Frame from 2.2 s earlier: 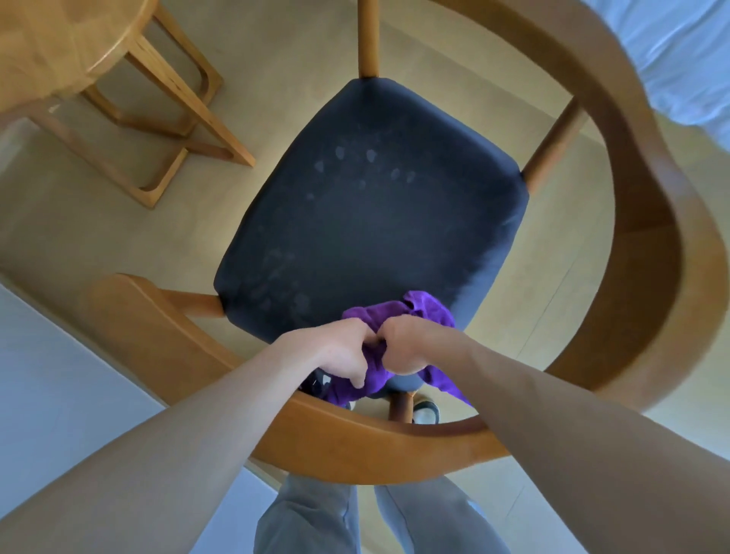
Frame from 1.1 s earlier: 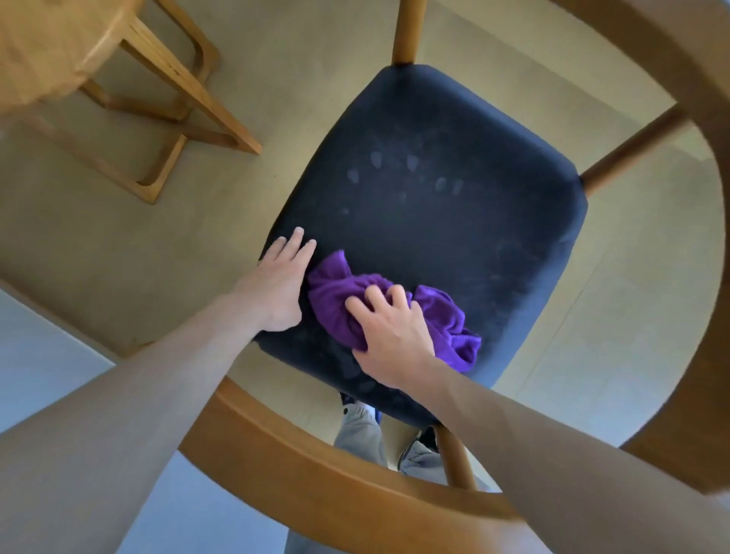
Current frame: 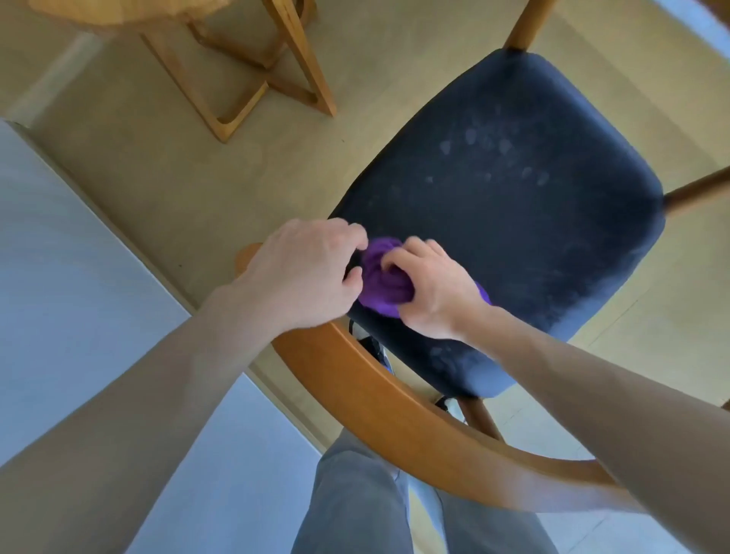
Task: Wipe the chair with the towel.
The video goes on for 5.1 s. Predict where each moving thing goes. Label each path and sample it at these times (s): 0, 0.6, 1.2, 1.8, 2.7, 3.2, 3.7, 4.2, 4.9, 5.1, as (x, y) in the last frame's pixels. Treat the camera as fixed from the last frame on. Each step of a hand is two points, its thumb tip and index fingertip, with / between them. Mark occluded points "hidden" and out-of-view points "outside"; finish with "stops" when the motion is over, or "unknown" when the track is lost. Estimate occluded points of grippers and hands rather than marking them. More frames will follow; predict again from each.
purple towel: (394, 280) (422, 313) (418, 319) (433, 333) (505, 362) (439, 318) (537, 339) (495, 333) (528, 322) (543, 382)
left hand: (363, 266)/(364, 242) (341, 277)/(326, 287) (345, 275)/(328, 285) (342, 273)/(331, 275) (469, 393)/(446, 390) (468, 391)/(446, 390) (457, 388)/(438, 396) (458, 398)/(441, 400) (456, 352)/(475, 297) (468, 312)/(528, 239)
right hand: (402, 300)/(388, 275) (397, 336)/(391, 326) (406, 358)/(397, 345) (419, 370)/(411, 366) (487, 395)/(468, 380) (436, 363)/(421, 340) (541, 315)/(522, 313) (481, 370)/(484, 349) (503, 358)/(514, 330) (552, 337)/(540, 336)

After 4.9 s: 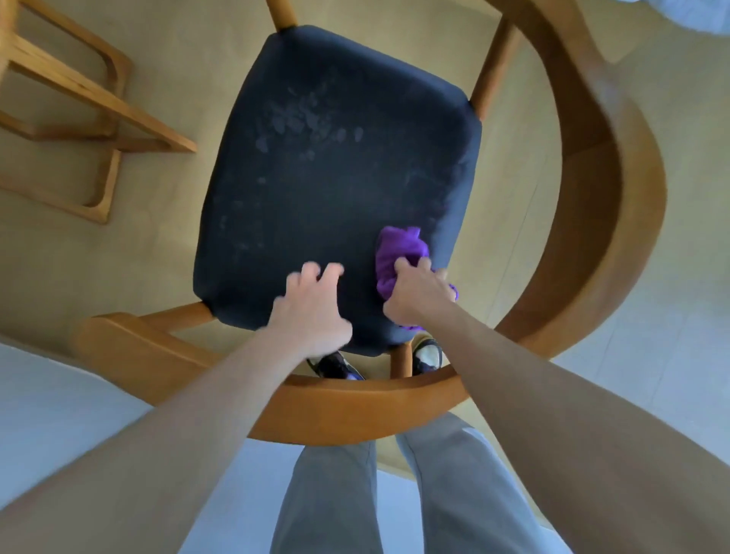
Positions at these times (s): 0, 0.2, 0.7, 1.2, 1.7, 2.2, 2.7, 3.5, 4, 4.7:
purple towel: (405, 263) (431, 308) (438, 193) (442, 204) (412, 260) (449, 164) (428, 269) (432, 164) (419, 135) (361, 85)
left hand: (339, 321)/(339, 266) (349, 279)/(365, 194) (370, 263)/(383, 168) (372, 261)/(385, 166) (372, 263)/(384, 165) (371, 262)/(383, 166) (372, 261)/(383, 166) (373, 237)/(378, 151) (366, 225)/(365, 129) (364, 222)/(364, 140)
right hand: (395, 304)/(400, 274) (418, 267)/(417, 270) (430, 234)/(438, 208) (454, 172)/(459, 151) (405, 294)/(406, 278) (438, 180)/(461, 146) (437, 219)/(433, 222) (461, 126)/(492, 125) (413, 98)/(424, 70) (342, 74)/(337, 43)

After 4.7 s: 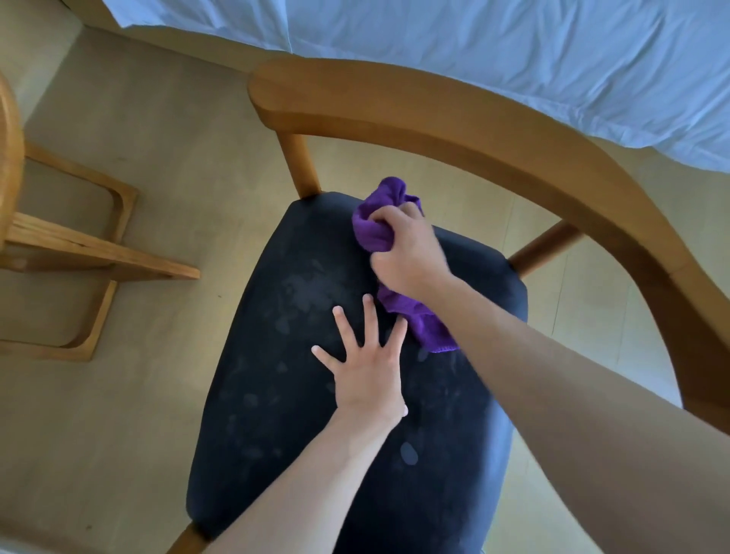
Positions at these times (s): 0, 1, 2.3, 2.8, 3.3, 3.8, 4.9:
purple towel: (397, 263) (359, 242) (358, 270) (351, 297) (296, 366) (291, 371) (262, 368)
left hand: (403, 406)/(399, 312) (337, 393)/(318, 296) (314, 399)/(267, 329) (289, 438)/(246, 354) (287, 439)/(230, 362) (286, 440)/(231, 363) (233, 410)/(236, 350)
right hand: (376, 254)/(370, 221) (368, 273)/(364, 235) (353, 322)/(346, 285) (370, 283)/(363, 248) (301, 341)/(275, 322) (278, 382)/(266, 367) (267, 457)/(223, 438)

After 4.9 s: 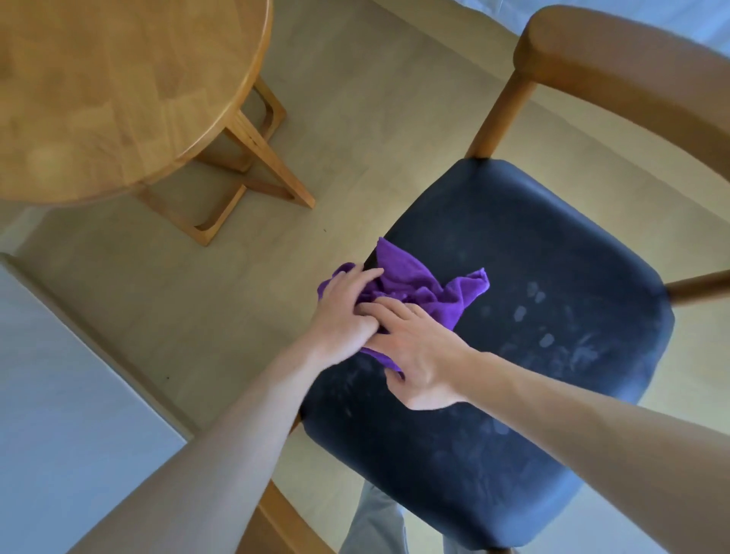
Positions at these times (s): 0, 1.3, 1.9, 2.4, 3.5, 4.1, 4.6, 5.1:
purple towel: (405, 295) (578, 261) (517, 388) (517, 437) (556, 409) (662, 359) (573, 412) (536, 468)
left hand: (372, 320)/(381, 273) (564, 248)/(564, 223) (467, 400)/(477, 382) (487, 451)/(493, 444) (513, 453)/(529, 422) (677, 326)/(693, 307) (524, 432)/(538, 422) (491, 520)/(493, 480)
right hand: (390, 370)/(354, 340) (599, 290)/(590, 268) (476, 462)/(479, 426) (521, 505)/(501, 483) (530, 469)/(546, 434) (704, 356)/(719, 335) (550, 467)/(551, 429) (558, 503)/(554, 476)

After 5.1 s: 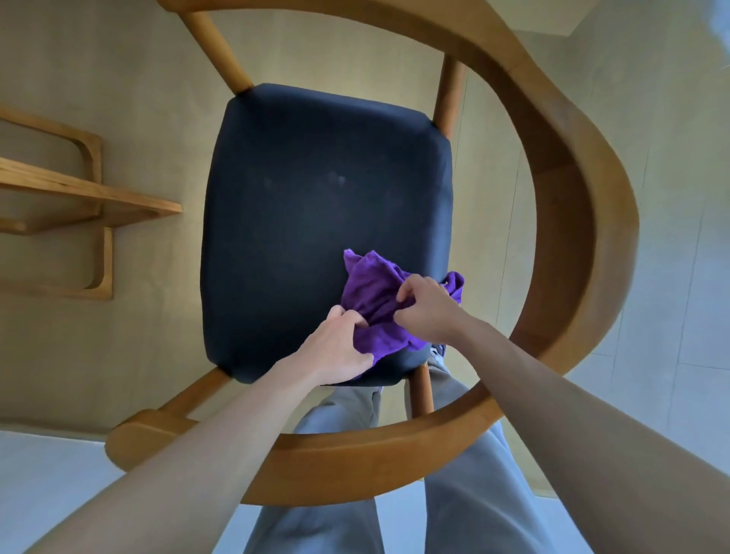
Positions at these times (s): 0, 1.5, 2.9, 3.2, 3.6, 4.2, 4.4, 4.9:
purple towel: (386, 303) outside (553, 197) (595, 270) (561, 229) outside outside (622, 169)
left hand: (369, 353)/(368, 328) (634, 384)/(613, 369) (582, 144)/(559, 115) (569, 213)/(563, 192) (591, 184)/(557, 173) (609, 208)/(628, 163) (606, 156)/(598, 108) (606, 155)/(585, 107)
right hand: (405, 316)/(399, 301) outside (567, 149)/(567, 157) (612, 277)/(601, 240) (598, 135)/(570, 170) outside outside (632, 150)/(574, 140)

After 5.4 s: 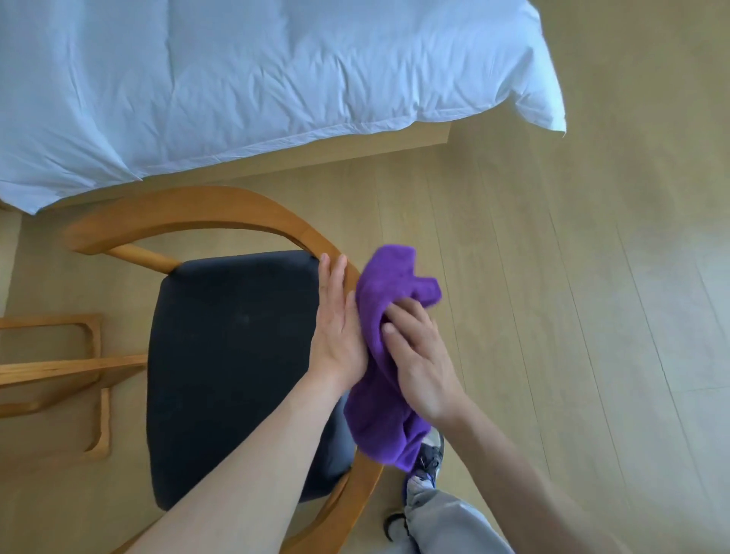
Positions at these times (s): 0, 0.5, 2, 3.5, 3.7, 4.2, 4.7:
purple towel: (386, 354) (373, 318) (194, 188) (114, 220) (160, 214) (112, 228) (136, 208)
left hand: (354, 287)/(343, 254) (351, 279)/(324, 249) (180, 213)/(138, 225) (185, 222)/(165, 225) (199, 236)/(168, 219) (178, 230)/(153, 224) (130, 218)/(118, 206)
right hand: (386, 321)/(365, 326) (356, 280)/(340, 260) (200, 200)/(192, 202) (160, 229)/(110, 234) (194, 214)/(153, 220) (104, 229)/(72, 235) (148, 204)/(145, 220)

